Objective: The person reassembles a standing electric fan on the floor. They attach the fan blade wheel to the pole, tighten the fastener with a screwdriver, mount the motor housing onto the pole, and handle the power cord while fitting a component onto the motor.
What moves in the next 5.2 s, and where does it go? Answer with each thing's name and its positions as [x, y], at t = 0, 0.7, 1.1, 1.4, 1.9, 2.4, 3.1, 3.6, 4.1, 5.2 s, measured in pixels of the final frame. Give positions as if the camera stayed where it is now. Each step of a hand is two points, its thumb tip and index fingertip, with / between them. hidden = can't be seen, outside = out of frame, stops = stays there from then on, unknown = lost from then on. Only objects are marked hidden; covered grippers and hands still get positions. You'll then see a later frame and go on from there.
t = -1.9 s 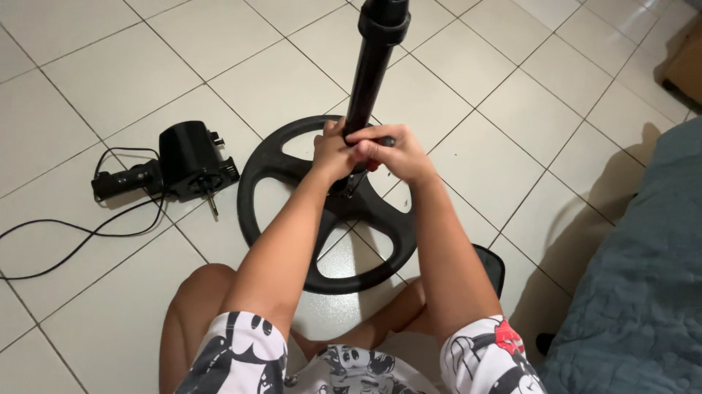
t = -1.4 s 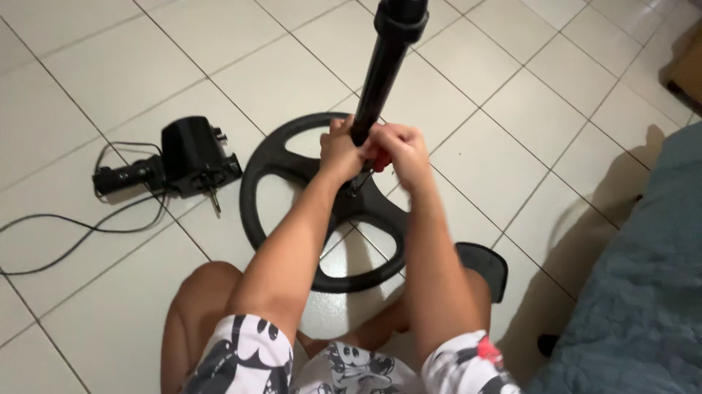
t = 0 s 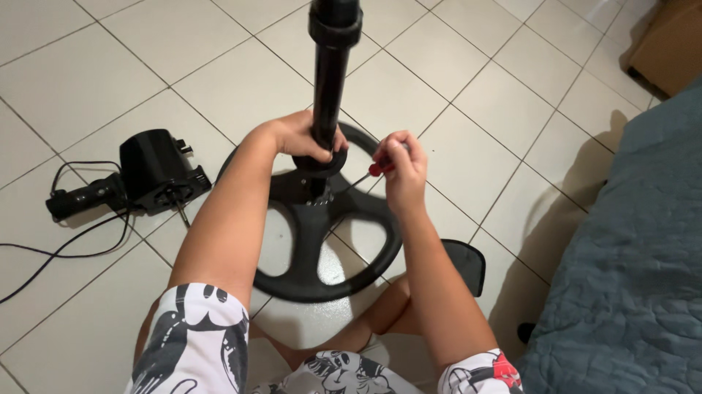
black fan stand with round base and pole: [318, 188] [320, 204] stops
red-handled screwdriver: [376, 169] [351, 180] [356, 176] [359, 170] [357, 174] [361, 176] [352, 166] [354, 173] [335, 191] [342, 183]
left hand: [327, 160]/[336, 150] [341, 143]/[323, 123] [341, 143]/[323, 122] [341, 144]/[324, 122] [342, 144]/[325, 122] [342, 143]/[324, 122] [342, 142]/[324, 121] [341, 141]/[324, 123] [341, 143]/[325, 122] [327, 124]/[314, 126]
right hand: [393, 141]/[388, 145] [363, 152]/[357, 159] [369, 144]/[363, 152] [374, 137]/[366, 145] [372, 142]/[363, 150] [380, 148]/[372, 155] [343, 141]/[371, 149] [354, 145]/[371, 152] [342, 160]/[339, 138] [331, 171]/[331, 174]

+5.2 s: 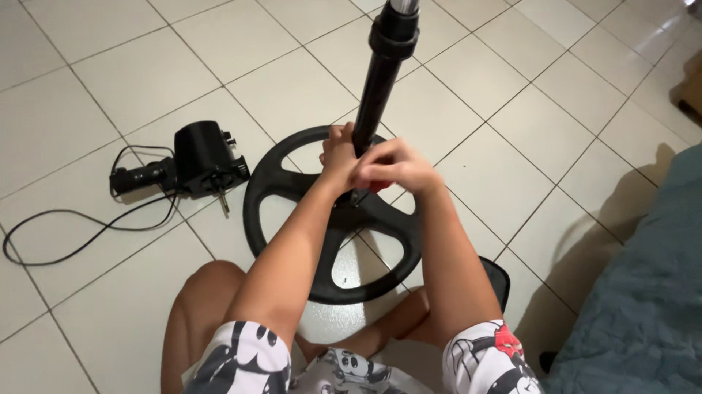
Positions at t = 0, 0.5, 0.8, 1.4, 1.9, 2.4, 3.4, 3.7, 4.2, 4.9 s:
red-handled screwdriver: [375, 185] [359, 186] [359, 190] [368, 198] [367, 192] [396, 201] [419, 189] [406, 188] [392, 183] [396, 180]
left hand: [365, 130]/[352, 131] [358, 131]/[353, 137] [375, 156]/[360, 136] [380, 160]/[365, 145] [376, 161]/[364, 140] [383, 144]/[368, 136] [375, 162]/[379, 146] [382, 158]/[378, 131] [381, 158]/[366, 132] [382, 158]/[368, 131]
right hand: [366, 172]/[366, 176] [349, 155]/[355, 177] [362, 153]/[363, 184] [356, 179]/[356, 194] [384, 138]/[374, 172] [428, 160]/[415, 193] [427, 169]/[436, 156] [435, 152]/[412, 172] [419, 145]/[400, 167] [424, 141]/[404, 160]

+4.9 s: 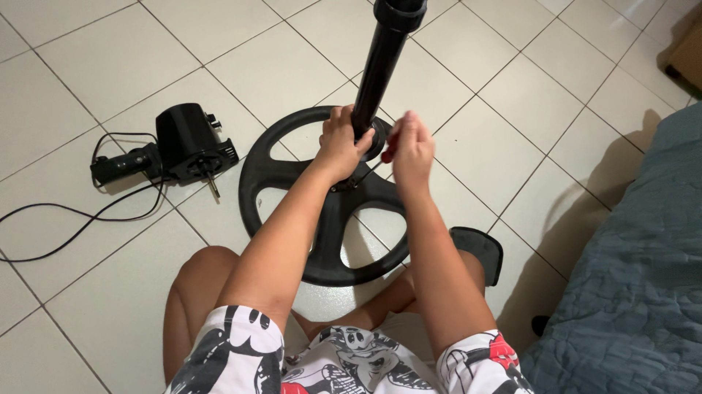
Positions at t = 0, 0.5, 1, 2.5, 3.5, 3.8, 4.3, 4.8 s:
red-handled screwdriver: [387, 155] [372, 162] [384, 158] [383, 155] [384, 155] [379, 149] [373, 156] [364, 161]
left hand: [372, 134]/[357, 106] [373, 134]/[354, 107] [371, 134]/[354, 107] [371, 135]/[355, 110] [372, 134]/[356, 109] [372, 134]/[355, 108] [368, 140]/[358, 107] [364, 149]/[358, 112]
right hand: [415, 113]/[394, 134] [375, 126]/[377, 134] [387, 132]/[405, 140] [378, 131]/[388, 124] [377, 137]/[396, 138] [395, 124]/[389, 110] [362, 141]/[357, 139] [347, 135]/[347, 147]

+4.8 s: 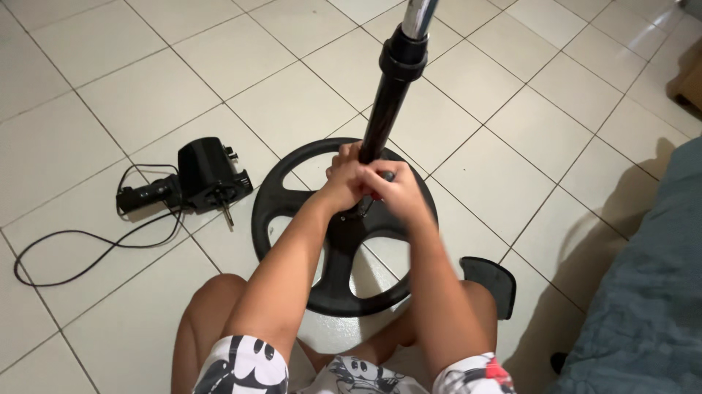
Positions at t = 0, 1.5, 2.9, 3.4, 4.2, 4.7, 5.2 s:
black fan stand with round base and pole: [349, 218] [350, 221] [355, 196] [350, 207] [351, 206] [351, 201] [353, 210]
red-handled screwdriver: [374, 194] [391, 189] [431, 185] [407, 195] [407, 194] [416, 192] [396, 190]
left hand: [374, 180]/[368, 145] [376, 174]/[365, 148] [384, 146]/[382, 124] [364, 172]/[371, 160] [355, 221]/[344, 175] [353, 214]/[340, 171] [354, 203]/[343, 164]
right hand: [358, 169]/[358, 180] [401, 147]/[393, 170] [459, 152]/[447, 173] [433, 156]/[422, 181] [431, 158]/[420, 181] [441, 159]/[429, 179] [415, 153]/[406, 176]

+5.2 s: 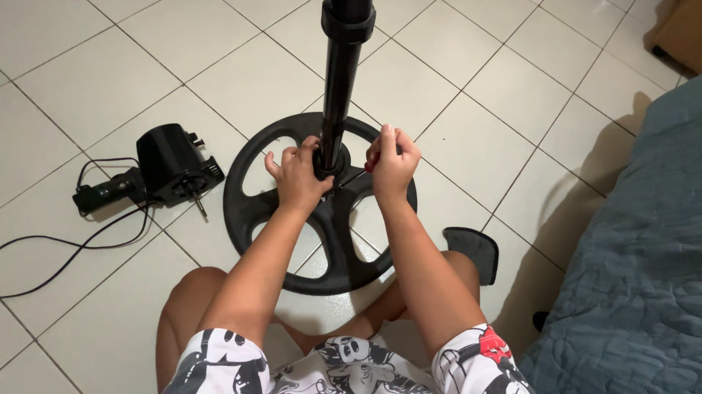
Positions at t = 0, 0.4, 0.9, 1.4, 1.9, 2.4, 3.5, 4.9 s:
red-handled screwdriver: [371, 165] [372, 164] [373, 163] [367, 163] [358, 149] [366, 154] [351, 163] [341, 166]
left hand: [332, 181]/[316, 141] [333, 180]/[318, 141] [332, 181]/[317, 142] [333, 181]/[315, 141] [333, 179]/[314, 141] [335, 178]/[313, 137] [335, 183]/[313, 146] [332, 187]/[319, 165]
right hand: [388, 125]/[380, 150] [391, 123]/[382, 146] [392, 121]/[383, 145] [375, 125]/[370, 149] [364, 114]/[356, 112] [367, 114]/[362, 129] [340, 140]/[337, 157] [335, 149]/[339, 161]

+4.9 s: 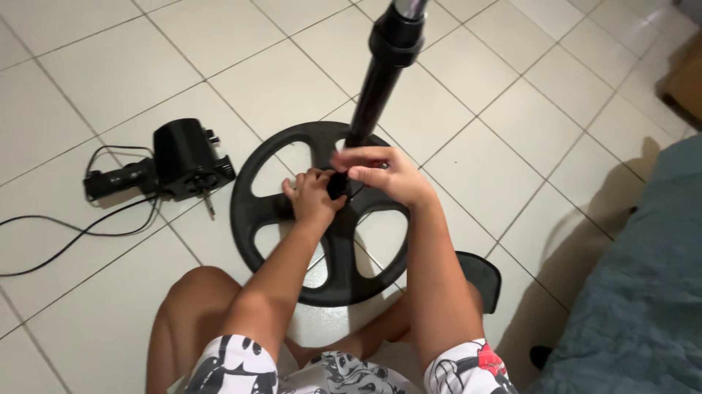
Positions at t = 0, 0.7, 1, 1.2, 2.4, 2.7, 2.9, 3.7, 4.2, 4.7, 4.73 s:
red-handled screwdriver: [360, 181] [352, 180] [357, 182] [360, 183] [424, 199] [455, 215] [453, 238] [465, 256] stops
black and yellow tool pouch: [480, 279] [480, 279] [480, 279] [480, 279] [480, 279] [480, 279] [480, 279] [477, 275] [419, 205] [419, 156] [425, 135]
left hand: [343, 199]/[332, 176] [342, 202]/[331, 180] [341, 209]/[333, 179] [333, 211]/[333, 169] [340, 205]/[329, 163] [367, 216]/[361, 214] [402, 218]/[408, 209] [384, 198]/[407, 214] [378, 202]/[405, 210] [332, 195]/[341, 185] [331, 188]/[339, 179]
right hand: [357, 164]/[358, 176] [363, 139]/[356, 174] [363, 139]/[360, 174] [369, 136]/[361, 169] [468, 171]/[442, 193] [431, 203]/[434, 212] [413, 234]/[419, 239] [472, 272]/[486, 265] [428, 200]/[414, 202] [452, 151]/[433, 139] [442, 135]/[429, 124]

